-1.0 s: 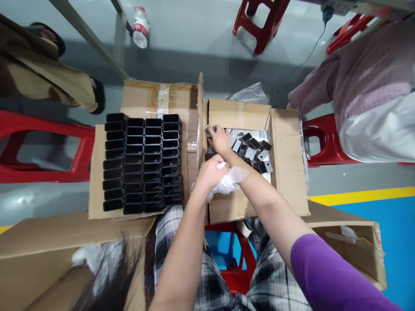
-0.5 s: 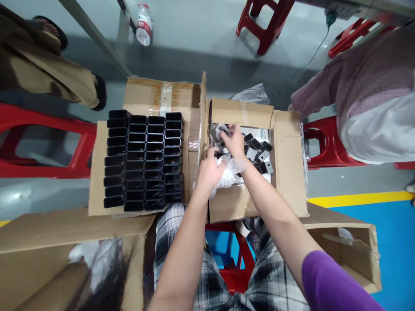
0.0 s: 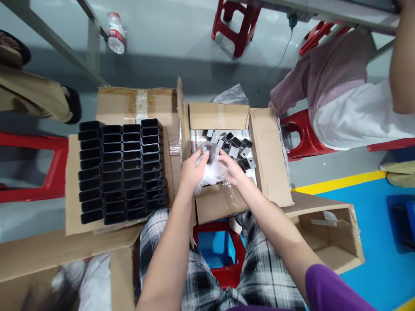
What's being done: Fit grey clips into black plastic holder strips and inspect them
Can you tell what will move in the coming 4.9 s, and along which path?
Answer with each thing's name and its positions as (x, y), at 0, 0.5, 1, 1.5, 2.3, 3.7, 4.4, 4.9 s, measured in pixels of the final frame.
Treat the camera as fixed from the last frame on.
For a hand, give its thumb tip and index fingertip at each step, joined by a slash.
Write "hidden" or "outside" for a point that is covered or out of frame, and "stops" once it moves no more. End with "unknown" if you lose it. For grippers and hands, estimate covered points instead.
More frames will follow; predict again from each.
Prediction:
thin translucent plastic bag: (211, 171) (214, 167) (208, 164) (210, 165) (225, 240) (160, 271) (202, 270) (178, 266)
single grey plastic shell: (211, 153) (220, 158) (258, 144) (249, 139) hidden hidden hidden hidden
left hand: (207, 152)/(208, 150) (206, 152)/(205, 163) (198, 148)/(194, 161) (202, 150)/(196, 163) unknown
right hand: (216, 156)/(210, 149) (226, 144)/(212, 148) (261, 139)/(263, 138) (252, 141)/(252, 135) (253, 216)/(249, 217) outside/(192, 292) (201, 277)/(197, 247) (181, 256)/(182, 232)

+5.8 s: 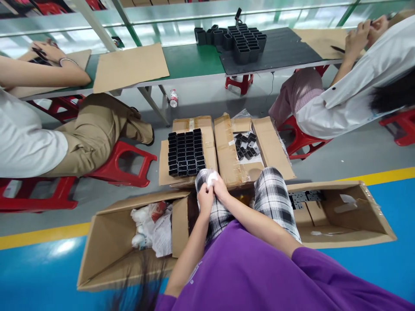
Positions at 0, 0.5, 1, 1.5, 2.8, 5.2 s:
thin translucent plastic bag: (211, 179) (206, 184) (201, 184) (204, 185) (202, 206) (136, 217)
left hand: (212, 184)/(212, 189) (207, 184)/(205, 184) (204, 187)/(205, 192) (202, 187)/(203, 188) (210, 221)/(195, 192) (145, 210)/(141, 210)
right hand: (210, 178)/(208, 177) (208, 191)/(199, 179) (206, 192)/(201, 191) (208, 190)/(205, 181) (200, 204)/(201, 199) (247, 197)/(240, 195)

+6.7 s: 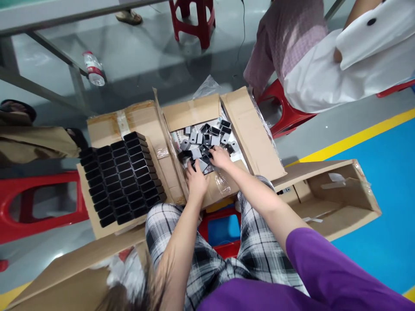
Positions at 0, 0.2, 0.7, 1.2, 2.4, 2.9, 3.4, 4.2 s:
row of four grey plastic shells: (204, 162) (204, 163) (199, 171) (199, 171) hidden hidden hidden hidden
left hand: (207, 175)/(195, 160) (205, 171)/(198, 159) (192, 169)/(188, 167) (195, 168)/(191, 167) unknown
right hand: (210, 158)/(209, 151) (209, 161)/(204, 153) (205, 179)/(204, 176) (199, 168)/(206, 151) unknown

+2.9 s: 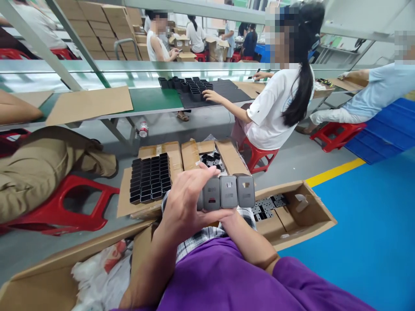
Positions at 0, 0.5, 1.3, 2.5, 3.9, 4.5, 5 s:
row of four grey plastic shells: (224, 192) (230, 190) (230, 183) (219, 177) (228, 180) (225, 172) (198, 175)
left hand: (230, 212)/(215, 169) (230, 218)/(208, 163) (230, 204)/(206, 159) (229, 196)/(228, 161) (221, 199)/(203, 158) (220, 190)/(202, 154) (179, 163)/(200, 164)

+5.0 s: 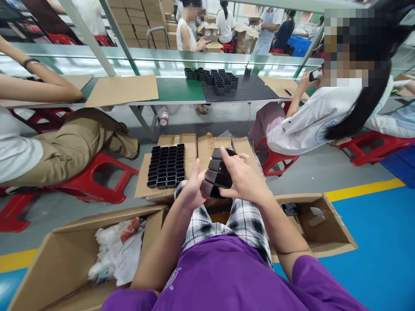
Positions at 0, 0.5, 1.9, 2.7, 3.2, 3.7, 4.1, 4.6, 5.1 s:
row of four grey plastic shells: (217, 173) (215, 181) (212, 168) (211, 166) (212, 165) (210, 165) stops
left hand: (199, 158)/(219, 161) (205, 157)/(221, 158) (180, 153)/(214, 151) (182, 154)/(212, 150) (182, 153)/(214, 152) (188, 150)/(215, 149) (191, 149)/(213, 146) stops
right hand: (218, 186)/(220, 144) (215, 192)/(201, 156) (232, 196)/(232, 183) (230, 194)/(232, 177) (230, 193)/(233, 175) (230, 195)/(236, 174) (229, 196)/(235, 175) stops

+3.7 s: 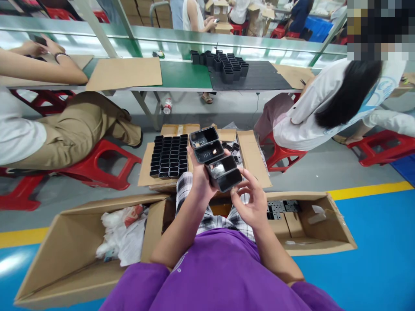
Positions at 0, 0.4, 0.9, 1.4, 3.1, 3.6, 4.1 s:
right hand: (235, 192)/(243, 171) (233, 193)/(243, 172) (233, 193)/(245, 170) (232, 194)/(244, 171) (229, 195)/(246, 167) (228, 195)/(244, 166) (226, 193)/(240, 165)

